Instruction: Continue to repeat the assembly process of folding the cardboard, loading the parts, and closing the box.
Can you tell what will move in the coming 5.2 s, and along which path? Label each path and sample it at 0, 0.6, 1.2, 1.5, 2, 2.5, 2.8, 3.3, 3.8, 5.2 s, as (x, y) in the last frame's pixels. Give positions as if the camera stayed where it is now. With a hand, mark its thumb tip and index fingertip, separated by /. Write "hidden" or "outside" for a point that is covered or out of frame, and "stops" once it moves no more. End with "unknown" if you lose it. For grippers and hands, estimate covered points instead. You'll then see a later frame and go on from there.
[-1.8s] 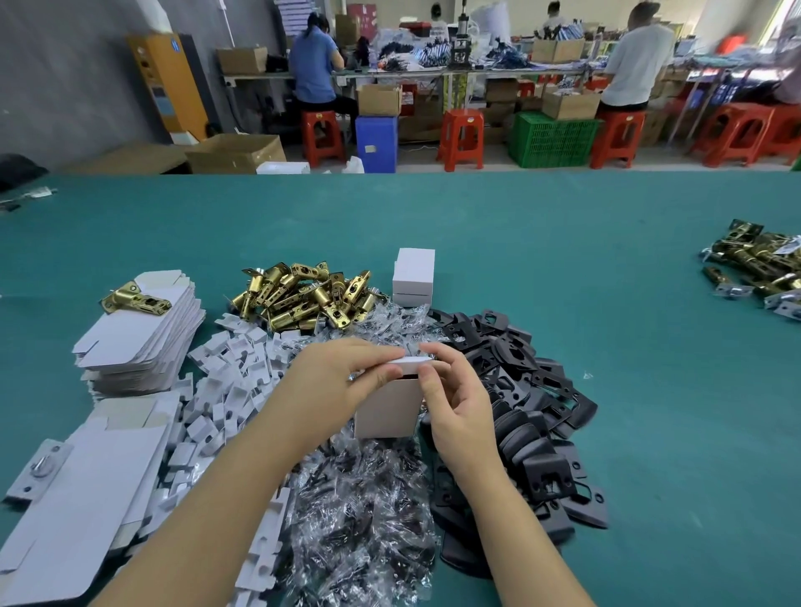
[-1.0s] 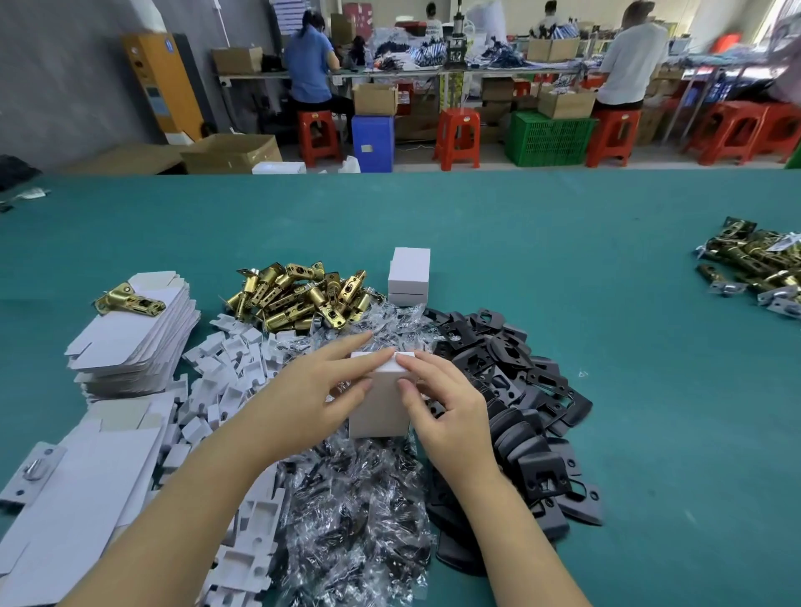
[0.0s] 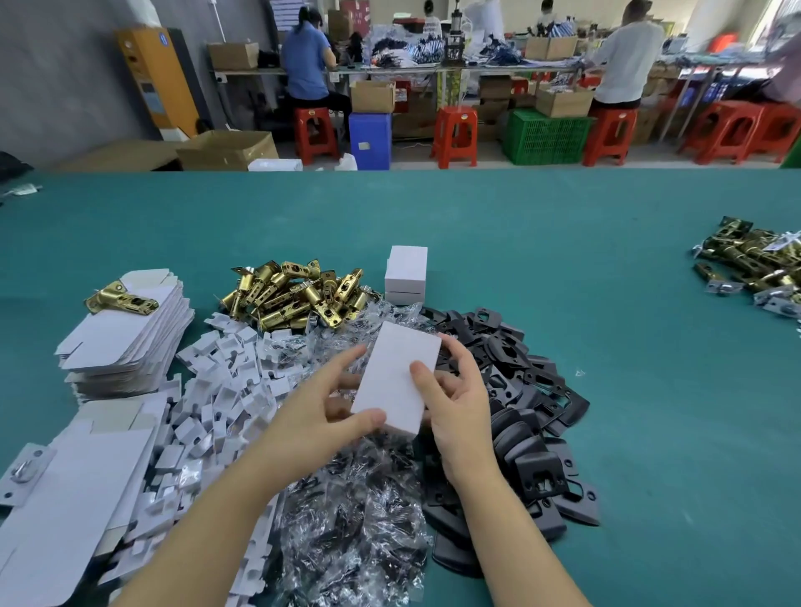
small white cardboard box: (396, 378) (394, 288) (407, 253) stops
white folding cardboard box: (65, 503) (65, 503) (65, 503) (65, 503) (65, 503) (65, 503) (65, 503) (70, 495) (78, 479) (399, 362)
left hand: (382, 413)/(371, 345) (379, 309)/(382, 299) (388, 255)/(381, 256) (427, 272)/(392, 248) (406, 272)/(389, 242) (167, 412)/(172, 402) (154, 440)/(130, 428) (147, 436)/(135, 442) (135, 451)/(141, 434) (405, 361)/(395, 317)
right hand: (411, 367)/(434, 336) (418, 368)/(412, 356) (427, 364)/(415, 358) (430, 364)/(417, 356) (429, 363)/(417, 357) (406, 375)/(399, 370) (402, 380)/(397, 372) (402, 382)/(396, 375) (404, 382)/(392, 382) (377, 388)/(382, 349)

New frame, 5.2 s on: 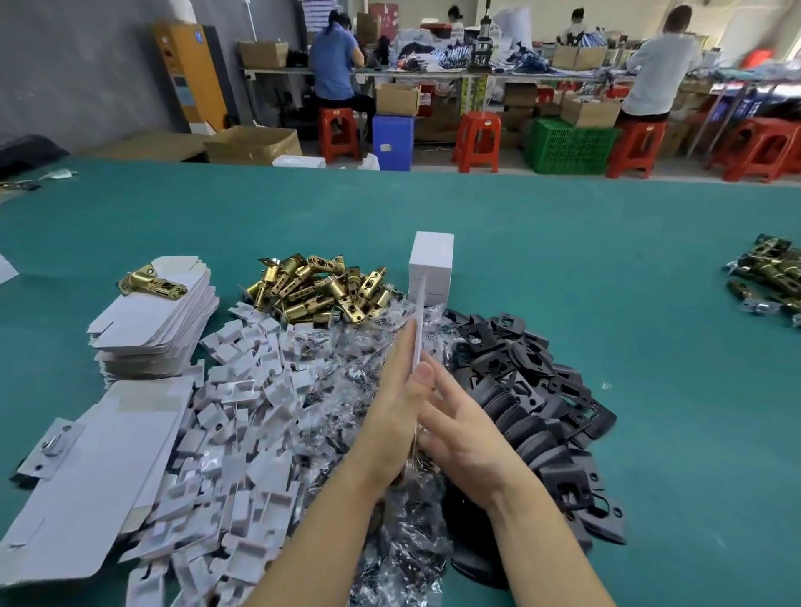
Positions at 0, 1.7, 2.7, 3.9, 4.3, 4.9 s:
white folding cardboard box: (417, 363) (412, 417) (406, 429) (411, 463) (412, 479) (422, 476)
left hand: (437, 359)/(426, 314) (391, 379)/(390, 353) (370, 373)/(367, 337) (375, 381)/(385, 366) (386, 386)/(384, 380) (372, 384)/(388, 363)
right hand: (404, 386)/(407, 347) (411, 405)/(402, 387) (421, 382)/(416, 357) (426, 384)/(419, 365) (410, 396)/(410, 394) (406, 402)/(393, 375)

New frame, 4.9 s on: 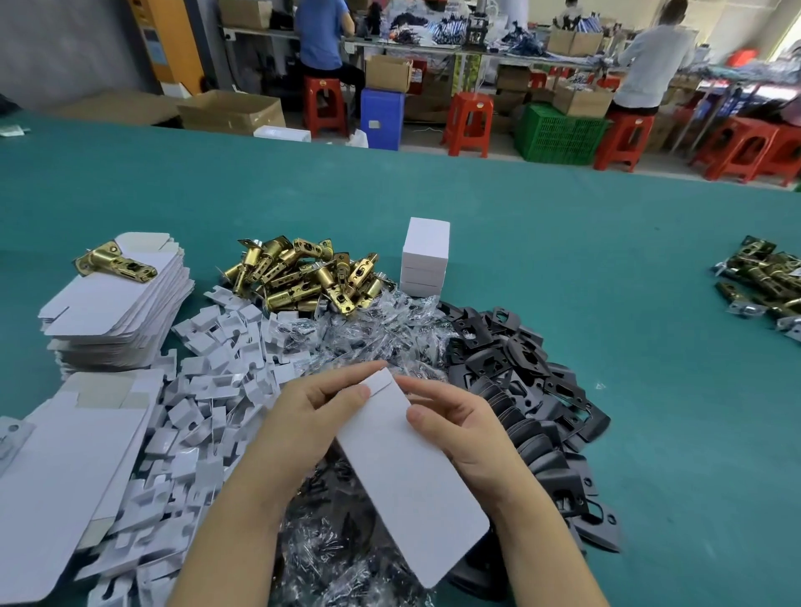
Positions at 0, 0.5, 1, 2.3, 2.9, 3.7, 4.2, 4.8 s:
white folding cardboard box: (407, 469) (414, 474) (415, 473) (429, 446) (421, 353) stops
left hand: (364, 385)/(383, 364) (358, 379)/(383, 363) (363, 383)/(387, 359) (371, 379)/(392, 356) (387, 393)/(387, 348) (370, 376)/(378, 351) (356, 284)/(355, 289) (342, 273)/(328, 288)
right hand: (403, 408)/(388, 377) (408, 412)/(389, 385) (408, 411)/(390, 385) (431, 389)/(416, 366) (452, 370)/(424, 358) (431, 378)/(433, 346) (429, 381)/(431, 358) (425, 384)/(429, 360)

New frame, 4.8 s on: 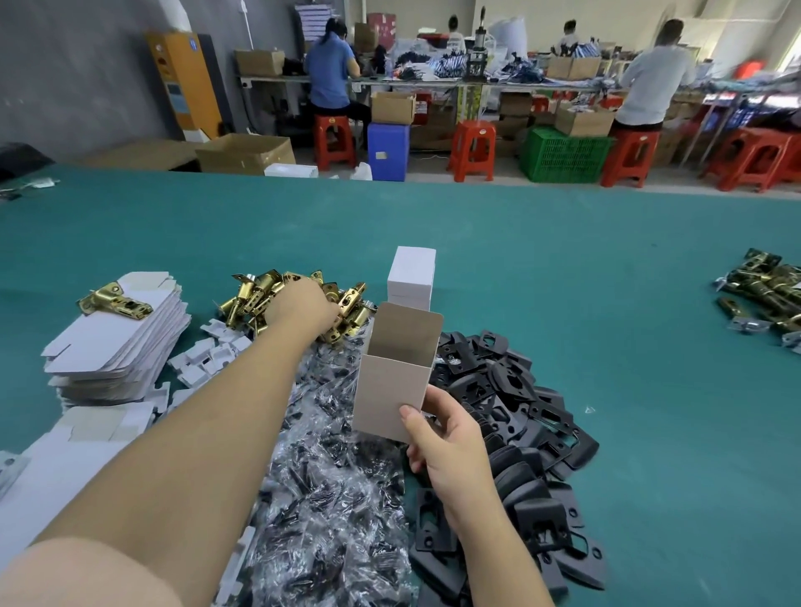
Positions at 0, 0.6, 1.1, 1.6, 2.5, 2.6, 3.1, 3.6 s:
white folding cardboard box: (396, 378) (387, 380) (392, 387) (391, 385) (374, 389) (373, 389) (378, 386) (379, 387)
brass door latch: hidden (348, 225) (389, 314) (393, 334) hidden hidden hidden hidden
white plastic insert: hidden hidden hidden hidden hidden (241, 367) (242, 369) (304, 290)
left hand: (328, 303)/(313, 318) (339, 196)/(325, 192) (378, 272)/(368, 267) (401, 334)/(396, 333) (246, 376)/(238, 351) (244, 390)/(244, 343) (238, 372)/(243, 364) (293, 268)/(301, 267)
right hand: (402, 412)/(405, 387) (396, 410)/(394, 381) (406, 402)/(392, 376) (405, 406)/(397, 376) (376, 426)/(390, 383) stops

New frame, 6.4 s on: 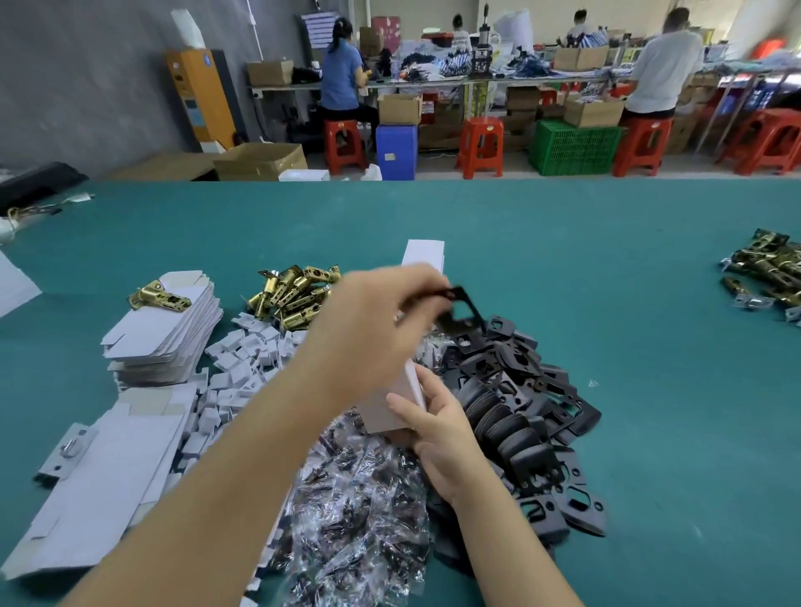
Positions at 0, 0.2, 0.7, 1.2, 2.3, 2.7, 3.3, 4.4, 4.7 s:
white folding cardboard box: (390, 400) (383, 371) (388, 371) (400, 374) (411, 354) (408, 356) (400, 370) stops
black strike plate: (456, 310) (372, 281) (392, 328) hidden hidden hidden hidden hidden hidden
small clear bag of screws: hidden hidden hidden hidden (337, 404) (329, 350) (403, 321) hidden hidden
left hand: (437, 301)/(448, 296) (354, 272)/(365, 271) (381, 320)/(391, 325) (425, 330)/(413, 352) (332, 403)/(322, 399) (321, 345)/(331, 342) (396, 296)/(404, 298) (390, 317)/(405, 321) (384, 324)/(405, 319)
right hand: (381, 400)/(388, 366) (387, 395)/(393, 359) (387, 394)/(390, 361) (395, 385)/(400, 356) (412, 383)/(415, 355) (409, 384)/(413, 356) (396, 388)/(400, 357) stops

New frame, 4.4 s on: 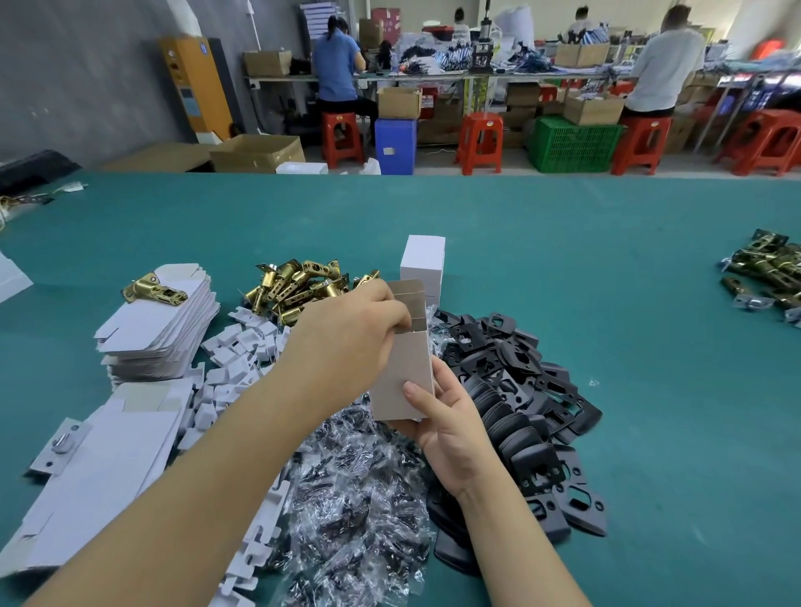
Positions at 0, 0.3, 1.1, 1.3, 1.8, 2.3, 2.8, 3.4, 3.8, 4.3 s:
white folding cardboard box: (403, 367) (404, 366) (390, 379) (390, 381) (389, 383) (387, 390) (389, 393) (389, 397) stops
left hand: (393, 313)/(408, 318) (387, 321)/(408, 316) (381, 376)/(376, 311) (381, 373)/(376, 315) (372, 340)/(377, 324) (372, 346)/(389, 334) (384, 364)/(389, 354) (384, 373)/(396, 342) (392, 376)/(409, 348) (381, 373)/(407, 354)
right hand: (395, 388)/(400, 354) (397, 387)/(401, 354) (405, 382)/(426, 332) (407, 381)/(407, 348) (405, 381)/(404, 346) (418, 373)/(412, 341) (428, 371)/(425, 344) (413, 371)/(411, 338) (421, 371)/(411, 355) (424, 371)/(410, 355)

